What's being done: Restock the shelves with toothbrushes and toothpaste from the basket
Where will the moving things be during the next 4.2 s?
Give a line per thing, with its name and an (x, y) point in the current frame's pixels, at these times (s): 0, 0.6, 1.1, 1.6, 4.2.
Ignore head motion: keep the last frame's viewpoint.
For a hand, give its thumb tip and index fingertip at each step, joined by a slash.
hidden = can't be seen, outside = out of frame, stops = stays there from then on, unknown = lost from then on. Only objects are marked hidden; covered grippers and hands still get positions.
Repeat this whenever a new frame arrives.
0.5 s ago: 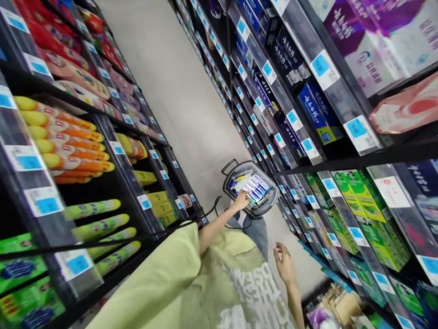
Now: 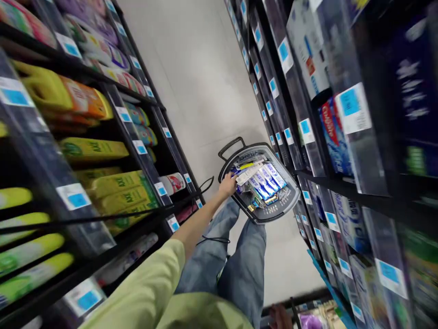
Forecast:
blue and white toothbrush pack: hidden hidden (250, 179) (275, 244) hidden
yellow and black toothbrush pack: (246, 167) (249, 165) (250, 172) (277, 236) hidden
left hand: (235, 184)/(239, 178) (243, 169)/(248, 166) (237, 185)/(240, 182) (253, 233)/(260, 237) unknown

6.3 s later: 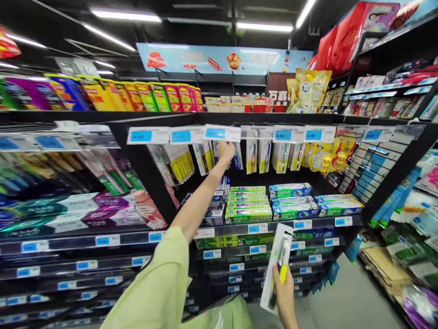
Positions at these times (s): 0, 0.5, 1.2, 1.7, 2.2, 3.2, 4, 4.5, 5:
yellow and black toothbrush pack: (277, 269) (248, 247) (237, 236) (208, 186) (195, 173) hidden hidden hidden hidden
right hand: (273, 264)/(272, 267) (249, 244)/(246, 242) (233, 253)/(232, 248) (209, 211)/(206, 200) (190, 191)/(191, 182) unknown

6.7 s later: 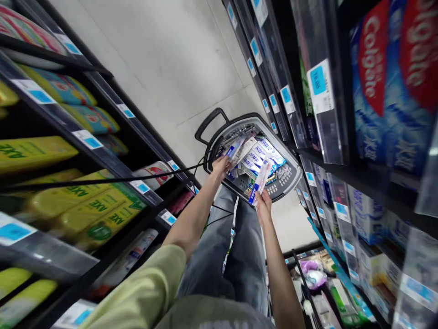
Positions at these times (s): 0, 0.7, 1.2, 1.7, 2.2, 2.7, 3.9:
pink toothbrush pack: (261, 181) outside hidden hidden hidden hidden hidden
light blue toothbrush pack: (237, 148) outside hidden hidden hidden hidden hidden
left hand: (230, 155)/(227, 156) outside unknown
right hand: (256, 191)/(256, 188) outside unknown

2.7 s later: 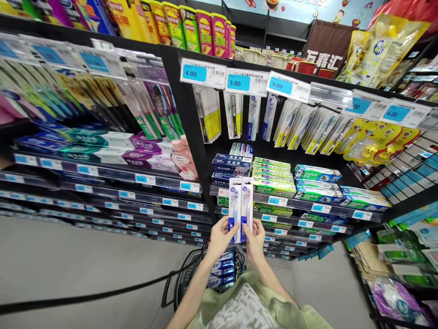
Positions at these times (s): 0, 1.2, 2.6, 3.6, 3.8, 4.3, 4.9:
pink toothbrush pack: (247, 209) (266, 171) (249, 140) (250, 147) (259, 152) stops
light blue toothbrush pack: (235, 210) (224, 220) (221, 228) stops
left hand: (241, 223)/(237, 220) (231, 228)/(222, 212) (226, 232)/(217, 219) stops
right hand: (245, 224)/(249, 221) (269, 178)/(263, 177) (253, 143)/(247, 143) (255, 153)/(249, 154) (263, 151)/(259, 155) stops

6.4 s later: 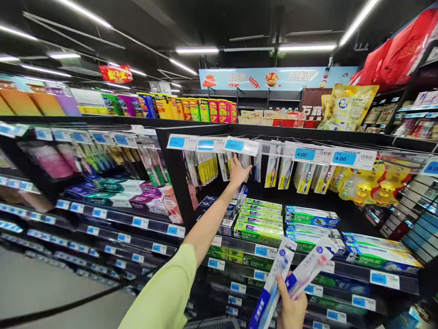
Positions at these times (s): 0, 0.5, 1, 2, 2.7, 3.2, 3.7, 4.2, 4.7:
blue and white toothbrush pack: (257, 168) (257, 168) (257, 168) (257, 168) (257, 168) (257, 160) (250, 159) (253, 161) (254, 166)
pink toothbrush pack: (309, 270) (307, 267) (310, 269) (314, 272) (319, 275) (325, 279) stops
light blue toothbrush pack: (273, 284) (276, 282) (280, 284) (282, 288) (287, 289) (291, 290) (288, 292) (288, 293) (288, 297)
white-backed toothbrush pack: (243, 164) (229, 168) (237, 166) (226, 174) (221, 174) stops
left hand: (251, 165)/(239, 155) (231, 164)/(229, 157) (251, 161)/(236, 151) (238, 164)/(236, 155) (252, 163)/(242, 152) (257, 166)/(251, 155) (251, 167)/(249, 156) (260, 169)/(251, 159) (258, 171)/(250, 162)
right hand: (279, 273)/(283, 274) (282, 272)/(284, 272) (283, 275)/(286, 278) (288, 276)/(290, 276) (292, 277)/(293, 280) (295, 280)/(296, 282) (293, 281)/(294, 285) (292, 282)/(293, 286) (292, 284)/(295, 286)

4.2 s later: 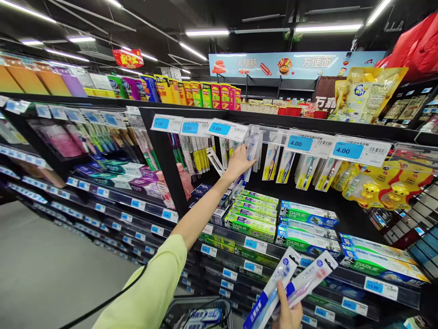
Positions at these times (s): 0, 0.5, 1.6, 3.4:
blue and white toothbrush pack: (250, 152) (250, 157) (234, 204) hidden
pink toothbrush pack: (309, 280) (311, 281) (298, 277) hidden
light blue toothbrush pack: (273, 290) (273, 294) (264, 298) hidden
white-backed toothbrush pack: (215, 162) (215, 162) (215, 162) (218, 171)
left hand: (257, 160)/(249, 149) (254, 163)/(246, 152) (241, 207)/(239, 193) (220, 164)/(218, 164)
right hand: (279, 279)/(280, 283) (278, 282)/(282, 283) (266, 296)/(262, 291) unknown

